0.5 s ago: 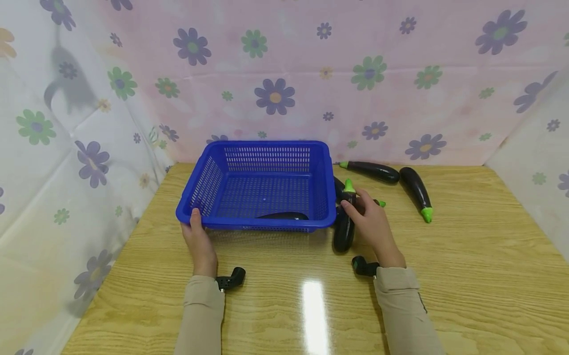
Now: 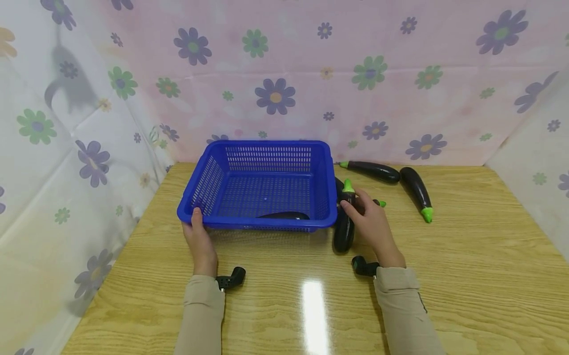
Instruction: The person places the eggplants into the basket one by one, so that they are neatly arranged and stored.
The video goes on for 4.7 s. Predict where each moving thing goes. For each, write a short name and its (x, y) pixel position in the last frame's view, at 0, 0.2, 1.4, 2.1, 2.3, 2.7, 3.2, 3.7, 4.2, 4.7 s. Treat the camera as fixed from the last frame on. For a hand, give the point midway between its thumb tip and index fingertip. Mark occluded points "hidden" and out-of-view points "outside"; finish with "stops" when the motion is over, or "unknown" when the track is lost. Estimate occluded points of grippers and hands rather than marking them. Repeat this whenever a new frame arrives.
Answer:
dark purple eggplant with green stem: (345, 217) (345, 217) (345, 217) (346, 217) (351, 218) (355, 215) (357, 213) (352, 201) (338, 195) (312, 201)
right hand: (353, 195) (352, 195) (353, 195) (354, 195) (358, 194) (365, 191) (367, 182) (376, 177) (366, 181) (338, 196)

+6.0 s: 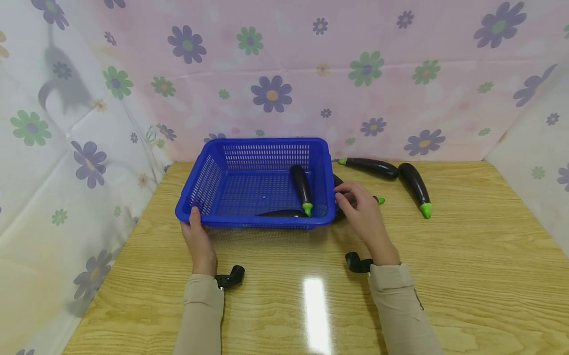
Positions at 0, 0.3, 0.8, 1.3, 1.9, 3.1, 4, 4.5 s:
right hand: (341, 192) (343, 193) (347, 196) (352, 200) (352, 203) (351, 206) stops

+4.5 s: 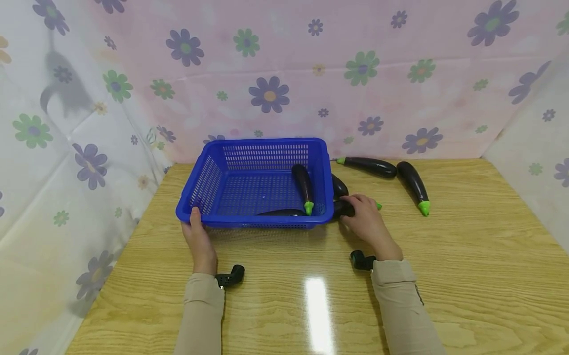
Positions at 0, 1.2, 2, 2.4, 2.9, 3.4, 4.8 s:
dark purple eggplant with green stem: (347, 207) (347, 208) (346, 208) (347, 208) (347, 211) (350, 206) (369, 175)
right hand: (348, 208) (347, 207) (347, 207) (347, 207) (348, 212) (353, 207) (374, 172)

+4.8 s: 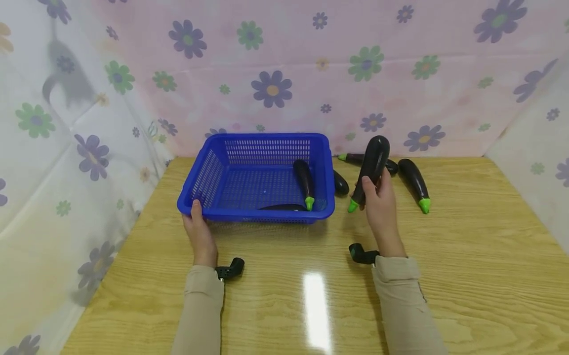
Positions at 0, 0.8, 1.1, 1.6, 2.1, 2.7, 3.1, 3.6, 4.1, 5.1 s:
dark purple eggplant with green stem: (371, 172) (337, 168) (317, 172) (315, 175) (303, 178) (280, 194) stops
right hand: (376, 169) (341, 170) (323, 178) (320, 181) (316, 184) (316, 191) (325, 188) (340, 180) (355, 186) (348, 187)

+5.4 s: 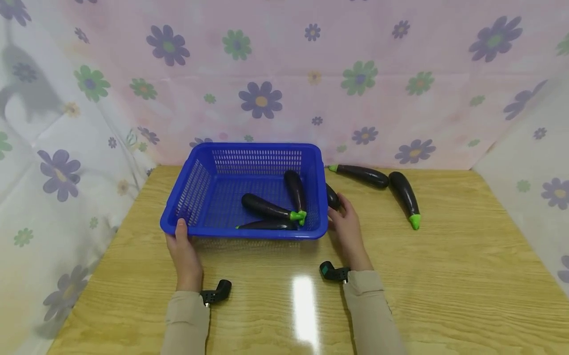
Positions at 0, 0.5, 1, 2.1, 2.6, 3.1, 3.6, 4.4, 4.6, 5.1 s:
dark purple eggplant with green stem: (331, 195) (332, 195) (336, 192) (343, 188) (348, 190) (345, 184) (347, 183) (349, 180) (349, 179) (346, 176)
right hand: (339, 200) (342, 200) (352, 199) (365, 195) (372, 195) stops

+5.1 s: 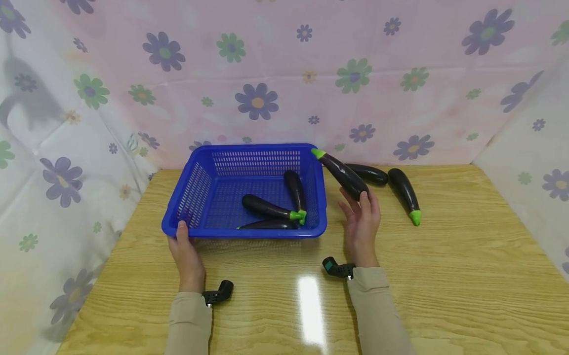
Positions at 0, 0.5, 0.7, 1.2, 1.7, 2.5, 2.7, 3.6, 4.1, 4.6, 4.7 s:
dark purple eggplant with green stem: (342, 174) (338, 173) (332, 175) (324, 179) (316, 183) (312, 188) stops
right hand: (369, 189) (367, 187) (364, 188) (357, 188) (350, 186) stops

